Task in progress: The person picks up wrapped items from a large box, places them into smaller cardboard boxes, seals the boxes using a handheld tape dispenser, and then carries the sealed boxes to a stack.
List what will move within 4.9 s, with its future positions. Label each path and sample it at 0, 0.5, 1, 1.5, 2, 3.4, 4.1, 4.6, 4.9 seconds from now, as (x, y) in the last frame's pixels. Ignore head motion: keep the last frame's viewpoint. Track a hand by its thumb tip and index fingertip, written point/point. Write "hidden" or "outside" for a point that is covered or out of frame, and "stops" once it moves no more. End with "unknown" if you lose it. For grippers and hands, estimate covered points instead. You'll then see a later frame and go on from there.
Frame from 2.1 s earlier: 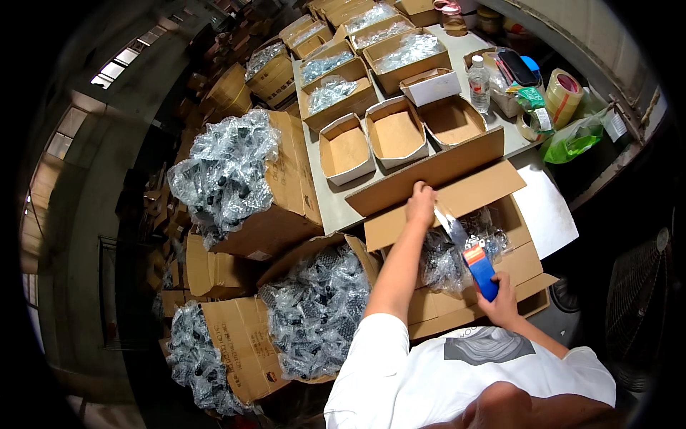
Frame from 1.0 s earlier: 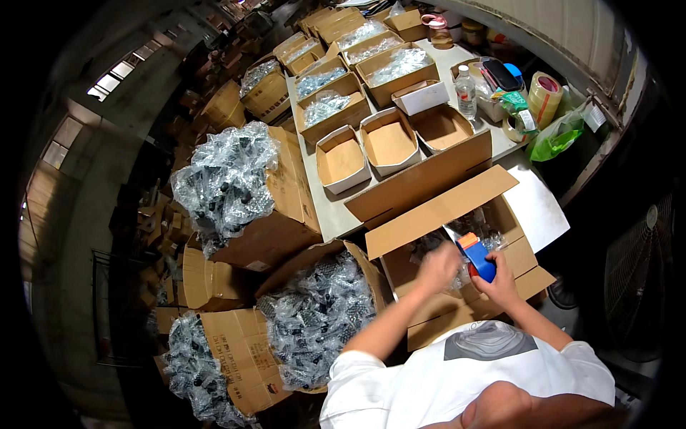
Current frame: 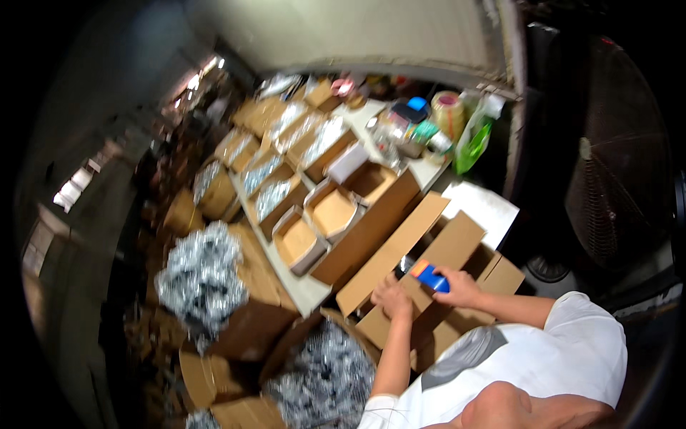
blue and orange tape dispenser: (430, 277) (444, 285) (445, 285) (448, 280) (447, 285) (419, 253) stops
brown cardboard shipping box: (413, 277) (418, 279) (412, 273) (414, 273) hidden (410, 276) (398, 296) (455, 244) (447, 246)
left hand: (403, 284)/(392, 275) (445, 315)/(420, 284) (436, 299)/(404, 272) (439, 301)/(408, 275) unknown
right hand: (436, 294)/(438, 272) (446, 303)/(445, 280) (447, 305)/(443, 280) (448, 298)/(446, 275) (448, 303)/(445, 277) (386, 274)/(380, 266) (362, 304)/(351, 297) (379, 308)/(376, 304) (378, 302)/(378, 302)

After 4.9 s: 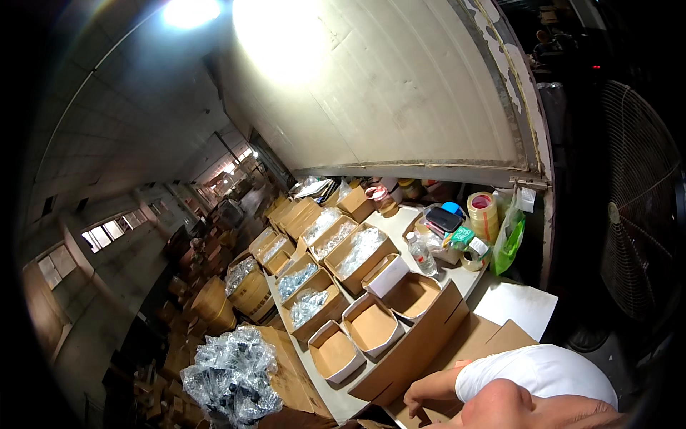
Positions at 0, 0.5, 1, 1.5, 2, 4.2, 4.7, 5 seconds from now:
blue and orange tape dispenser: (459, 358) (459, 358) (459, 358) (466, 375) (429, 419) (500, 370) stops
brown cardboard shipping box: (488, 349) (488, 349) (476, 350) (489, 368) (482, 378) (482, 413) stops
left hand: (448, 405)/(441, 402) (443, 404)/(439, 403) (436, 400)/(437, 399) (430, 406)/(435, 405) (422, 423)/(427, 421) (448, 368)/(452, 378) (467, 366)/(467, 368) (468, 366)/(470, 372)
right hand: (417, 412)/(417, 411) (414, 408)/(413, 411) (416, 404)/(419, 395) (464, 402)/(462, 396) (455, 420)/(430, 416) (527, 391)/(535, 357) (511, 395)/(525, 381) (502, 397)/(504, 384)

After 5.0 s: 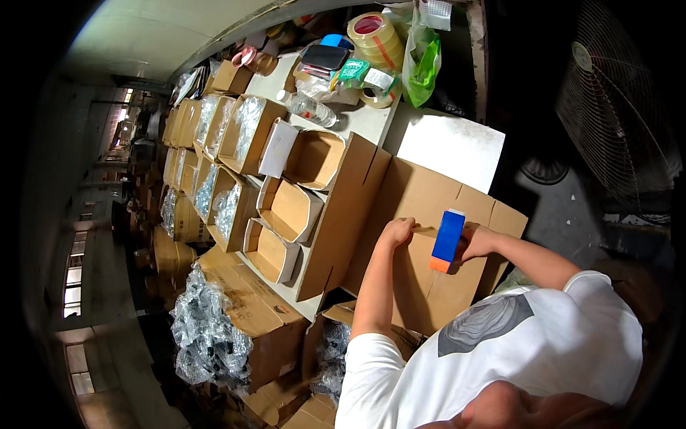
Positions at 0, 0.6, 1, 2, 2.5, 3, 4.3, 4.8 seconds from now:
blue and orange tape dispenser: (447, 239) (447, 239) (447, 239) (444, 243) (450, 222) (444, 190) hidden hidden
brown cardboard shipping box: (437, 277) (440, 281) (443, 278) (450, 283) (455, 282) (440, 273) (485, 398) (499, 423)
left hand: (411, 224)/(416, 227) (410, 214)/(407, 225) (405, 213)/(403, 217) (432, 230)/(433, 239) (453, 244)/(447, 241) (473, 241)/(449, 226) (517, 413)/(516, 405) (578, 363)/(579, 358)
right hand: (459, 261)/(459, 241) (454, 257)/(448, 248) (460, 221)/(465, 199) (452, 239)/(449, 225) (452, 215)/(456, 199) (463, 205)/(454, 196) (472, 406)/(455, 403) outside

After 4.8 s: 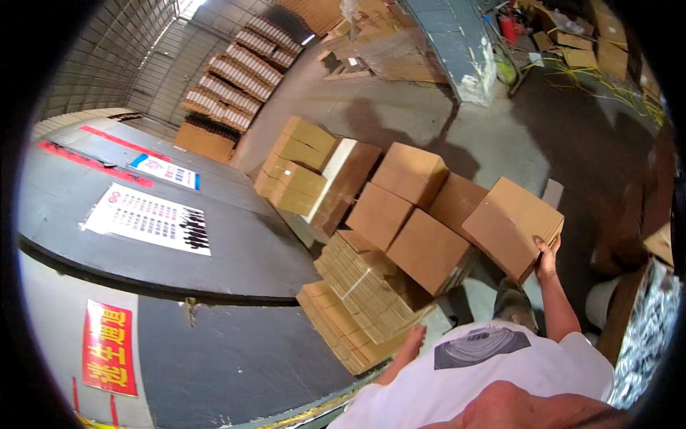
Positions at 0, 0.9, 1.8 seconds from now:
brown cardboard shipping box: (512, 227) (463, 209) (463, 209)
left hand: (425, 324)/(425, 330) (447, 310)/(446, 311) unknown
right hand: (538, 240)/(554, 231) (520, 245)/(521, 240) (571, 269)/(570, 270)

